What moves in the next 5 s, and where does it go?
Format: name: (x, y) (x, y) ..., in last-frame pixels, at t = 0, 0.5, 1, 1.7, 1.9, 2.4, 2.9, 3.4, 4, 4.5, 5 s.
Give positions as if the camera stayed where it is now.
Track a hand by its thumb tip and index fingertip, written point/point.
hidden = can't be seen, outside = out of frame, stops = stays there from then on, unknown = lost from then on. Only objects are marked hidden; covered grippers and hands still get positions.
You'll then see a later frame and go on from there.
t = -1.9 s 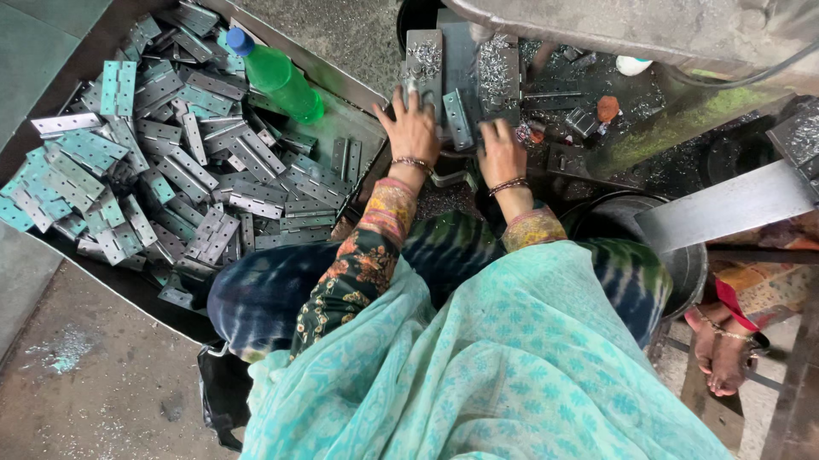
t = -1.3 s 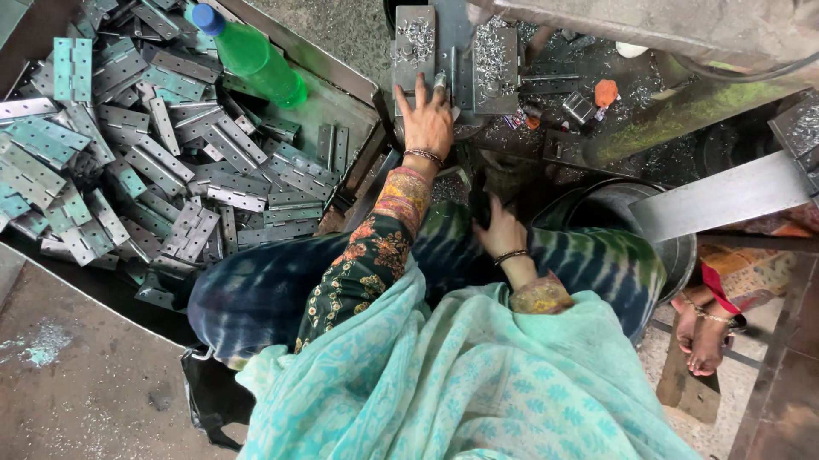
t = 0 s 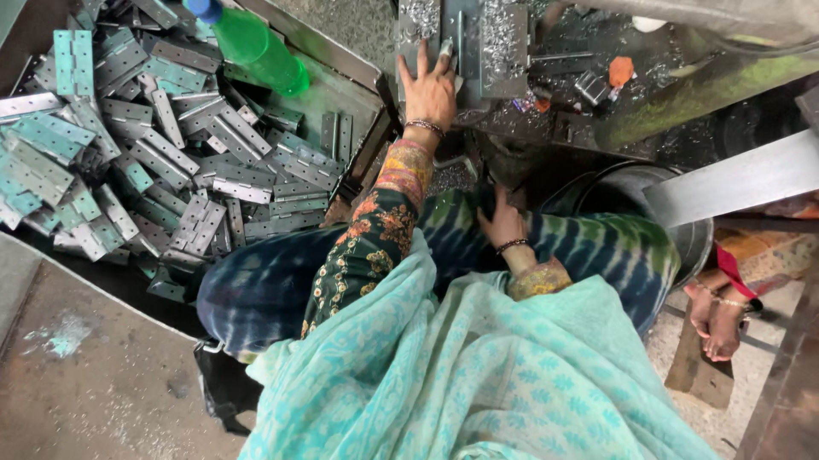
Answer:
steel butt hinge: (459, 42) (458, 28) (461, 26) (453, 36) (453, 36) (453, 36) (453, 36) (454, 24) hidden hidden hidden
steel butt hinge: hidden hidden hidden hidden hidden (344, 105) (451, 81) (453, 74) (457, 55) (453, 54) (455, 39)
bent metal press lever with dark grip: (486, 199) (487, 201) (487, 205) (481, 185) (482, 183) (479, 186) (481, 184) (482, 181) (481, 205) (481, 187) (484, 182)
left hand: (446, 83)/(450, 67) (444, 61)/(448, 49) (451, 64)/(451, 57) (315, 165)/(301, 147) (306, 158)/(297, 146) (343, 121)/(353, 102) (462, 129)/(464, 108) (449, 116)/(463, 97) (453, 106)/(466, 86) (439, 91)/(445, 77) (436, 77)/(443, 63)

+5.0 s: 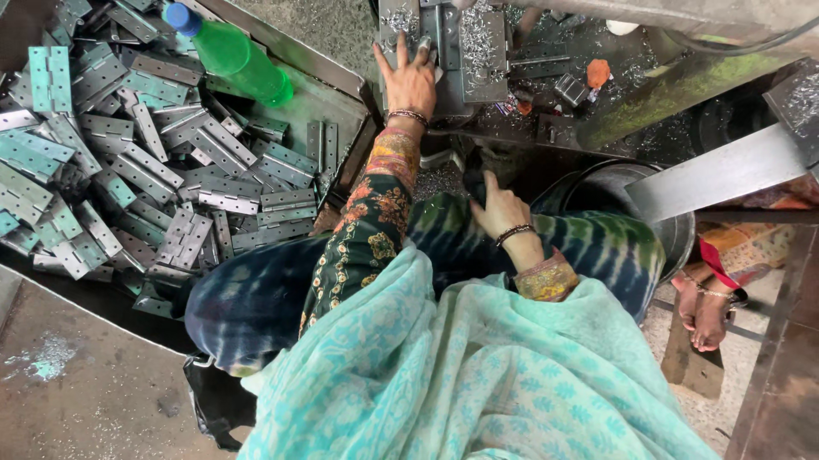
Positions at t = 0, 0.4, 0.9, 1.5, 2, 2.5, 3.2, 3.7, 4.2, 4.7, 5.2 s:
steel butt hinge: (440, 38) (439, 37) (442, 21) (437, 86) (439, 92) (454, 107) (429, 86) (441, 68) (443, 62) (441, 51) (440, 28)
bent metal press lever with dark grip: (475, 179) (474, 197) (472, 199) (469, 179) (469, 183) (476, 169) (475, 171) (475, 173) (476, 191) (475, 201) (475, 200)
left hand: (423, 77)/(429, 63) (421, 72)/(427, 61) (428, 56)/(430, 46) (428, 131)/(426, 111) (424, 131)/(424, 113) (421, 121)/(416, 111) (441, 117)/(428, 93) (437, 102)/(432, 91) (434, 98)/(436, 75) (430, 85)/(432, 71) (429, 66)/(431, 54)
right hand: (475, 208)/(491, 176) (470, 212)/(489, 176) (464, 213)/(482, 184) (467, 206)/(485, 171) (465, 206)/(484, 173) (477, 144)/(492, 115) (455, 125)/(442, 90) (474, 198)/(487, 159) (474, 214)/(494, 177) (473, 216)/(494, 178) (468, 211)/(488, 176)

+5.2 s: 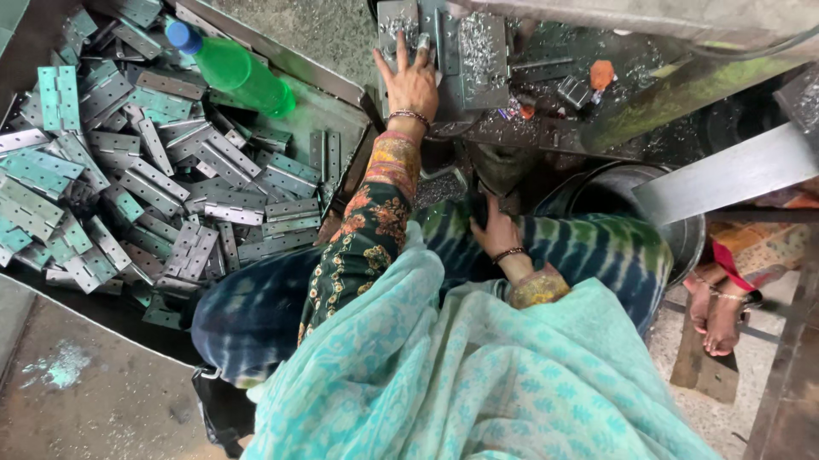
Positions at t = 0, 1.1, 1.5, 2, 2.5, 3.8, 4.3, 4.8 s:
steel butt hinge: (439, 41) (428, 40) (428, 40) (428, 40) (428, 40) (431, 27) hidden hidden
steel butt hinge: (325, 153) (316, 155) (313, 152) (300, 127) (403, 95) (433, 73) (433, 57) (436, 65)
bent metal press lever with dark grip: (477, 208) (474, 197) (471, 192) (472, 194) (470, 192) (472, 215) (471, 199) (475, 198)
left hand: (430, 78)/(432, 65) (334, 160)/(323, 142) (320, 162)/(298, 138) (295, 137)/(278, 119) (384, 91)/(368, 74) (442, 117)/(440, 100) (442, 99)/(448, 83) (426, 100)/(426, 86)

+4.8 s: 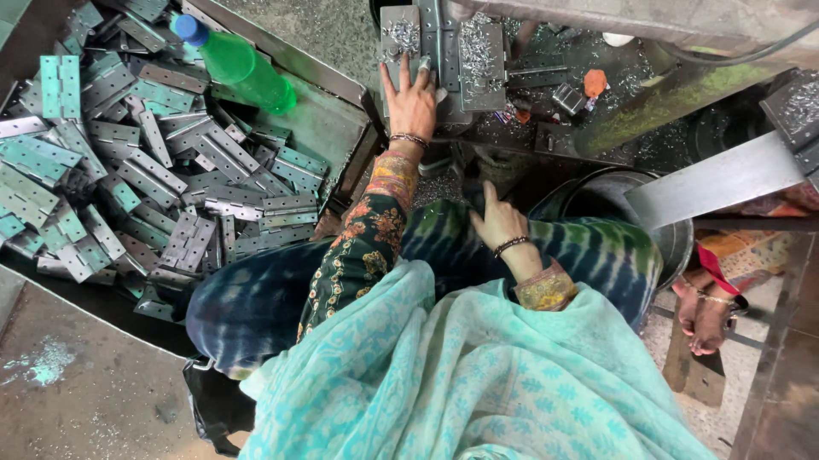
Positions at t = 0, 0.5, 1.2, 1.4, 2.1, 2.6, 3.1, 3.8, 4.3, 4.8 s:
steel butt hinge: (440, 57) (439, 33) (439, 23) (441, 32) (439, 106) (460, 109) (436, 106) (439, 81) (442, 68) (444, 62)
bent metal press lever with dark grip: (475, 192) (473, 199) (474, 208) (474, 202) (467, 177) (481, 176) (477, 187) (473, 199) (475, 186) (477, 195)
left hand: (429, 95)/(428, 81) (427, 79)/(427, 72) (428, 68)/(432, 51) (427, 63)/(430, 46) (424, 142)/(431, 123) (427, 127)/(428, 116) (429, 120)/(416, 94) (438, 113)/(431, 102) (437, 102)/(435, 94) (435, 93)/(436, 75)
right hand: (472, 214)/(490, 181) (467, 216)/(484, 188) (470, 225)/(487, 197) (468, 220)/(488, 188) (464, 200)/(483, 166) (489, 124)/(496, 106) (460, 129)/(453, 114) (470, 223)/(486, 188) (475, 215)/(492, 183) (475, 219)/(493, 184)

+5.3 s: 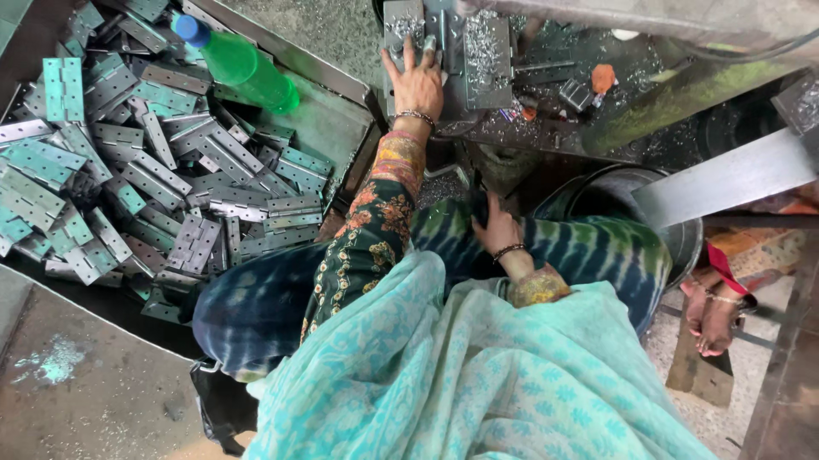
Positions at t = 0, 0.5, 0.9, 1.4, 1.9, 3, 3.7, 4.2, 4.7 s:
steel butt hinge: (444, 42) (451, 25) (448, 30) (445, 36) (445, 36) (445, 36) (439, 21) (441, 23) (442, 14)
steel butt hinge: (302, 169) (302, 169) (302, 169) (303, 155) (315, 119) (446, 85) (443, 82) (445, 79) (445, 70)
bent metal press lever with dark grip: (479, 206) (484, 208) (481, 187) (479, 188) (480, 190) (478, 206) (478, 197) (481, 195) (479, 214)
left hand: (436, 75)/(437, 61) (442, 59)/(441, 45) (387, 123)/(377, 103) (322, 149)/(328, 143) (311, 135)/(322, 105) (434, 117)/(441, 99) (435, 117)/(436, 98) (437, 113)/(441, 94) (437, 103)/(443, 79)

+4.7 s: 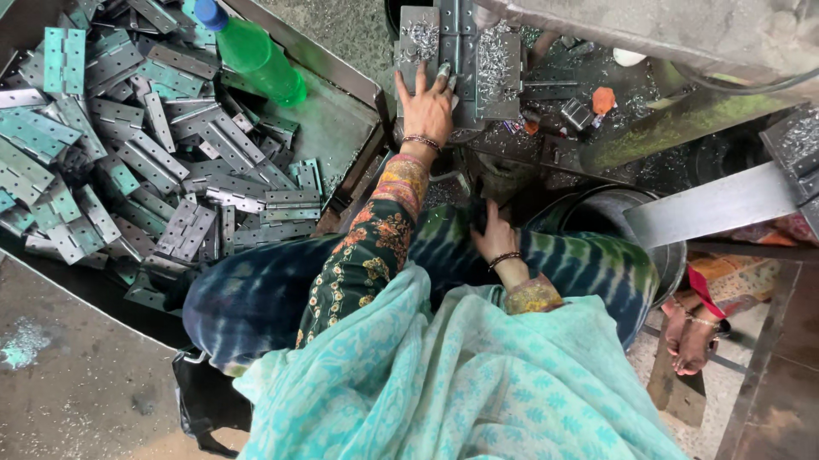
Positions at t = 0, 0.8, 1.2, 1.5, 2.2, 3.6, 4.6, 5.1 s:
steel butt hinge: (457, 66) (454, 34) (459, 24) (455, 63) (446, 124) (458, 76) (457, 34) hidden
bent metal press lever with dark grip: (477, 212) (480, 194) (478, 209) (476, 196) (481, 187) (480, 203) (479, 200) (478, 195)
left hand: (444, 99)/(452, 77) (444, 65)/(448, 53) (445, 60)/(447, 55) (450, 93)/(450, 73) (438, 135)/(439, 117) (444, 111)/(449, 91) (447, 59)/(446, 54) (417, 124)/(414, 103)
right hand: (472, 224)/(492, 193) (477, 219)/(495, 187) (471, 220)/(491, 190) (472, 218)/(491, 188) (479, 176)/(498, 153) (477, 227)/(495, 190) (475, 220)/(495, 189) (475, 219)/(496, 185)

